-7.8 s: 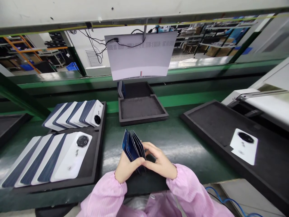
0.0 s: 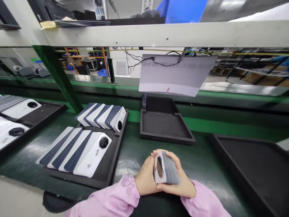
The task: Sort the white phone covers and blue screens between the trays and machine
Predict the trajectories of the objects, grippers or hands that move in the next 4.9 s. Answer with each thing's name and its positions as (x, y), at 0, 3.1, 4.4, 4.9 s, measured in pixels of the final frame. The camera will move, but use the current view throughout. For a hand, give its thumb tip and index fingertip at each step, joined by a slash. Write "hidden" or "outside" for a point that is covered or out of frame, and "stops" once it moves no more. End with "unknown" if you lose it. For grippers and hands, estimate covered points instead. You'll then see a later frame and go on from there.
stack of blue and white phone covers: (165, 168) (153, 154) (138, 157) (133, 156)
phone cover with glossy blue inner side: hidden outside (159, 153) (142, 157)
left hand: (170, 187)/(163, 155) (164, 166)/(162, 155) (150, 167)/(153, 158) (149, 169)/(147, 154)
right hand: (162, 187)/(166, 153) outside (173, 152)/(171, 147) (149, 161)/(149, 161)

